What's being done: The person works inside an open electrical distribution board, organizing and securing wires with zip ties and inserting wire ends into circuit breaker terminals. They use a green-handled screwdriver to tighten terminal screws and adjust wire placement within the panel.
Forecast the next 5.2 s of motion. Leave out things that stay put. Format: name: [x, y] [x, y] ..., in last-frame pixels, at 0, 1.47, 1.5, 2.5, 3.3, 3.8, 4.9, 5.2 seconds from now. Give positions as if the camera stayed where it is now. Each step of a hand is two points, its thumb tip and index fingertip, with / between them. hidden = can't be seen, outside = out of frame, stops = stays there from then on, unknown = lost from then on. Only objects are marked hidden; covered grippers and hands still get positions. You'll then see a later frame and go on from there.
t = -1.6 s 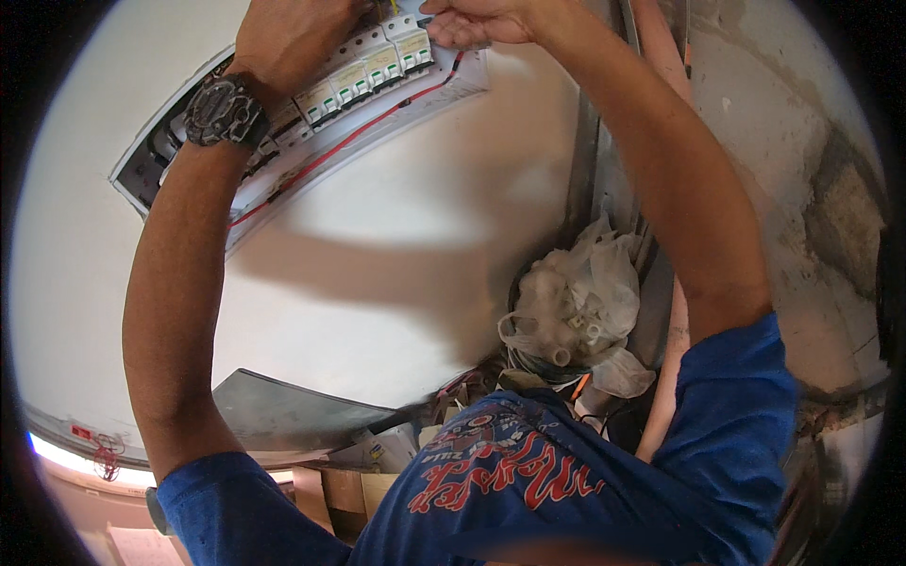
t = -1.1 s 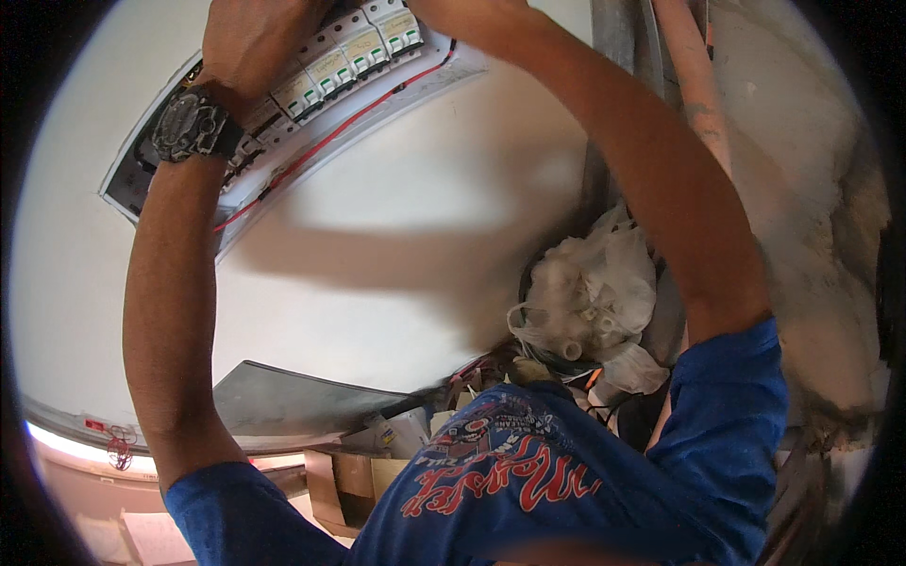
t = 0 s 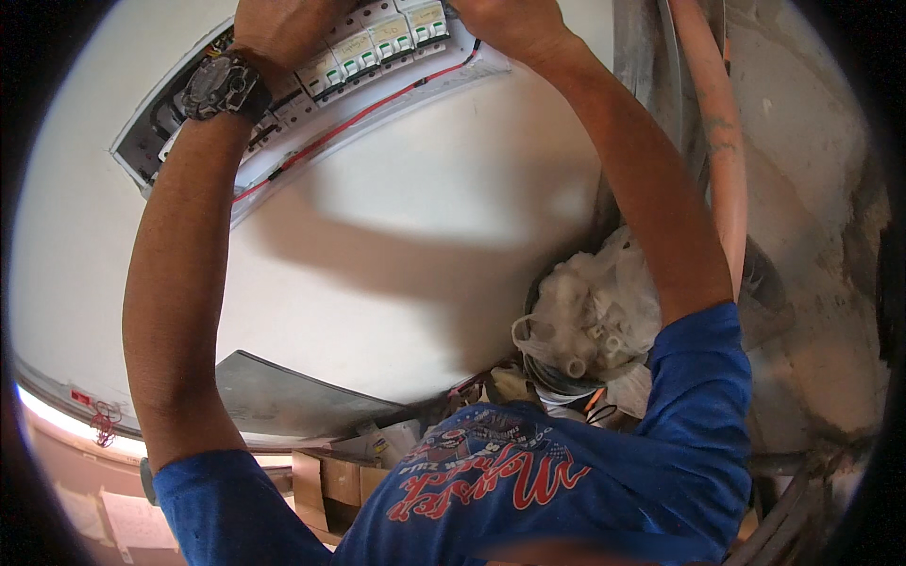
right hand: outside outside outside outside outside [477, 13]/[492, 15] outside outside

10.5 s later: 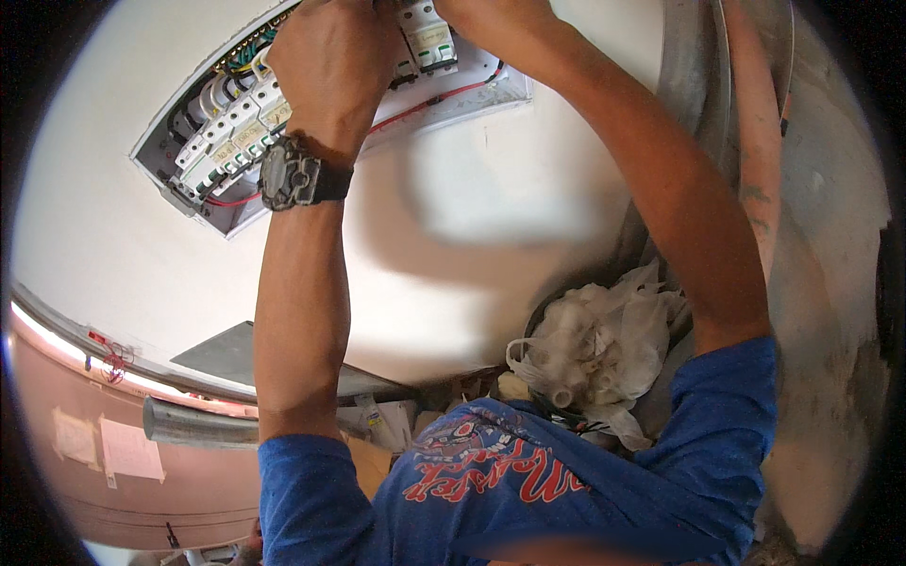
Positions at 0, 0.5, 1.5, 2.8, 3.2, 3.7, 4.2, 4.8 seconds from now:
left hand: outside [366, 3]/[362, 5] [366, 34]/[365, 28] [355, 12]/outside [356, 16]/outside [333, 30]/[323, 14] [323, 26]/outside [330, 13]/outside
right hand: outside outside [389, 21]/[383, 11] outside [398, 0]/outside [383, 3]/outside [383, 7]/outside [379, 6]/outside

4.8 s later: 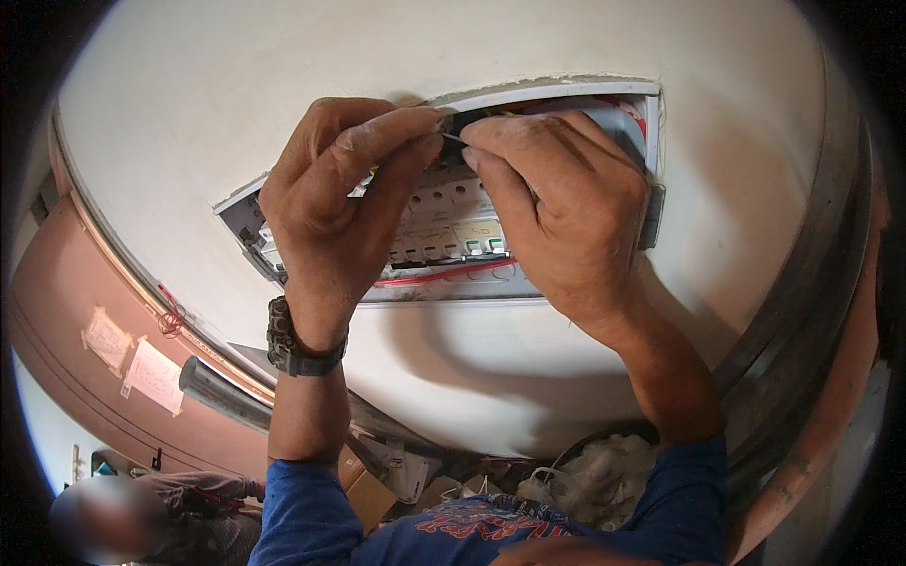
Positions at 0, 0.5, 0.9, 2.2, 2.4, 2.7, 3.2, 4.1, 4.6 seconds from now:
white zip tie: [450, 136] [452, 136] [454, 138] hidden hidden [454, 140] [457, 139] [424, 131] [491, 188]
left hand: [426, 146]/[433, 115] [434, 148]/[432, 120] [435, 152]/[436, 123] [476, 130]/[454, 136] [465, 129]/[445, 135] [434, 121]/[446, 105] [404, 145]/[403, 135] [366, 146]/[365, 139] [465, 241]/[452, 238]

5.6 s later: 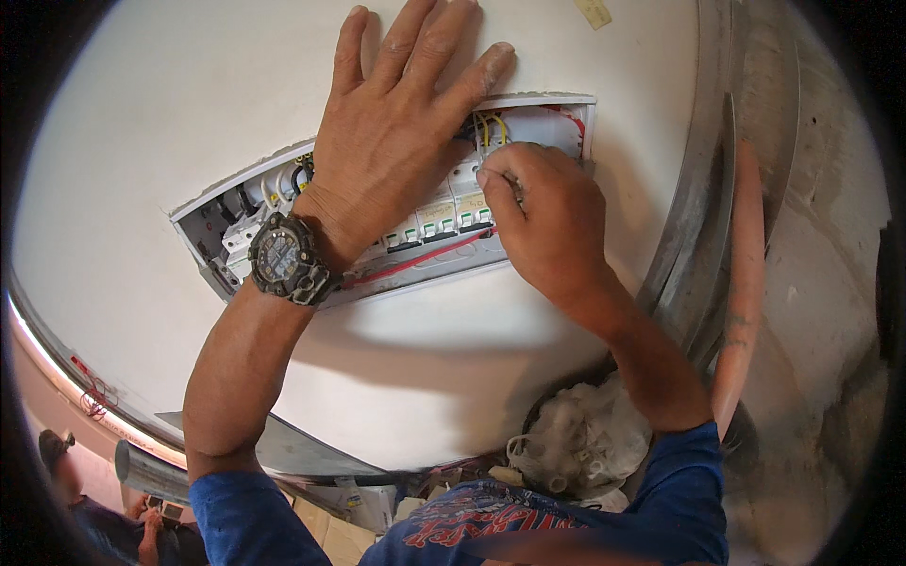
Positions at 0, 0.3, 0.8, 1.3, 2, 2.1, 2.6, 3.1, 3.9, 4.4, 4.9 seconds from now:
white zip tie: [478, 144] [486, 149] hidden hidden hidden [480, 131] [468, 135] [442, 142] [437, 89] [456, 143] [470, 137]
left hand: [472, 132]/[514, 48] [482, 129]/[514, 50] [490, 120]/[516, 54] [484, 138]/[458, 131] [452, 143]/[466, 125] [442, 161]/[465, 143] [424, 187]/[461, 157] [412, 155]/[429, 131] [457, 98]/[446, 112] [435, 176]/[434, 167] [466, 193]/[469, 176]
right hand: [488, 175]/[498, 179] [494, 173]/[486, 175] [506, 166]/[500, 174] [495, 174]/[480, 183] [487, 167]/[477, 169] [508, 157]/[510, 152] [479, 128]/[503, 128] stops

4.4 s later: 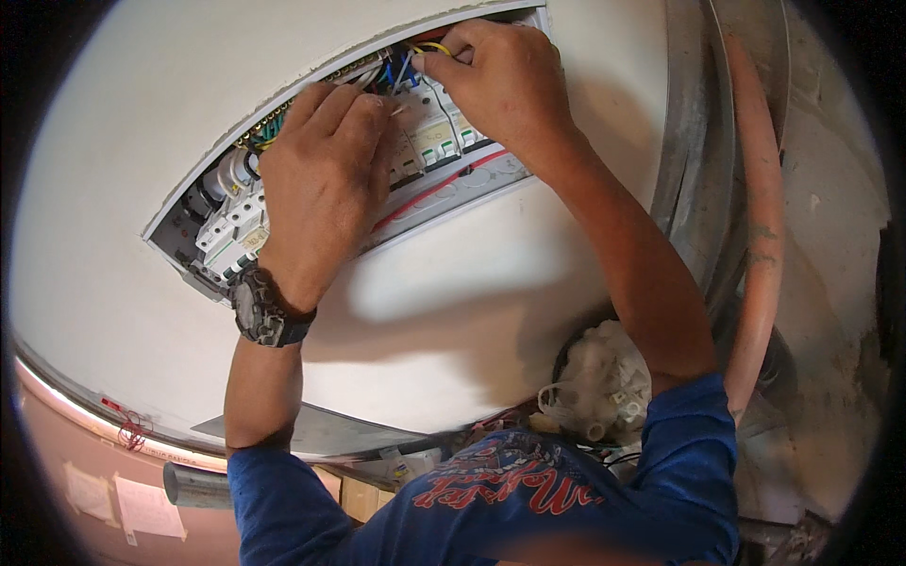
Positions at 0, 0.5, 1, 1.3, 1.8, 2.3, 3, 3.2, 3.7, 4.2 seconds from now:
white zip tie: [399, 81] [408, 69] [409, 62] [404, 64] [408, 88] [413, 113] [334, 229] [315, 265] [278, 346] [358, 420]
left hand: [386, 120]/[380, 112] [418, 129]/[416, 109] [384, 124]/[406, 100] [375, 136]/[395, 116] [417, 114]/[419, 96] [391, 125]/[401, 103] [358, 129]/[381, 106] [205, 70]/[237, 28] [270, 359]/[269, 347] [356, 423]/[359, 409]
right hand: [420, 62]/[450, 55] [426, 57]/[454, 57] [432, 56]/[452, 62] [464, 48]/[466, 49] [442, 52]/[454, 60] [445, 46]/[459, 53] [419, 55]/[458, 59] [437, 69]/[464, 78] [464, 51]/[456, 50] [472, 51]/[471, 47]

